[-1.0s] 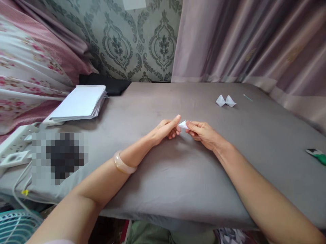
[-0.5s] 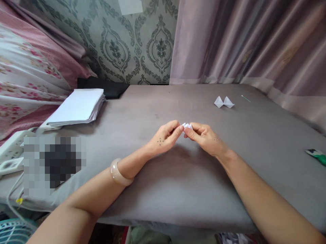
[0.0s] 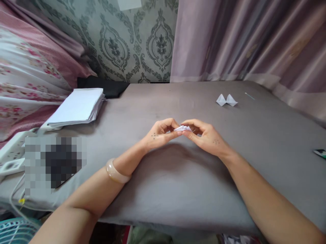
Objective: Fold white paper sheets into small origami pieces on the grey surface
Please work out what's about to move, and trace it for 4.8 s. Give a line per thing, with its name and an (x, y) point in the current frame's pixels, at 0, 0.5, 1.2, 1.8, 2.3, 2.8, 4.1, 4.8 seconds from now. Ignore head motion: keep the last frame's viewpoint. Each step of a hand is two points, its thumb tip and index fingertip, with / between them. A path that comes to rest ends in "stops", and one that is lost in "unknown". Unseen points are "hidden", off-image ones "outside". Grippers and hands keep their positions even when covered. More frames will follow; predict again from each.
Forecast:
small folded white paper piece: (183, 129) (179, 131) (181, 134) (181, 133) (181, 132) (180, 133) (179, 129) (175, 126)
left hand: (183, 133)/(178, 134) (178, 134)/(178, 127) (181, 131)/(182, 132) (174, 131)/(176, 132) (171, 132)/(178, 134) (173, 135)/(174, 137) (173, 129)/(177, 126) (172, 129)/(178, 121)
right hand: (182, 132)/(181, 129) (180, 134)/(177, 130) (183, 131)/(182, 133) (190, 130)/(189, 133) (191, 132)/(186, 132) (191, 133)/(184, 134) (184, 135)/(184, 136) (180, 136)/(177, 138)

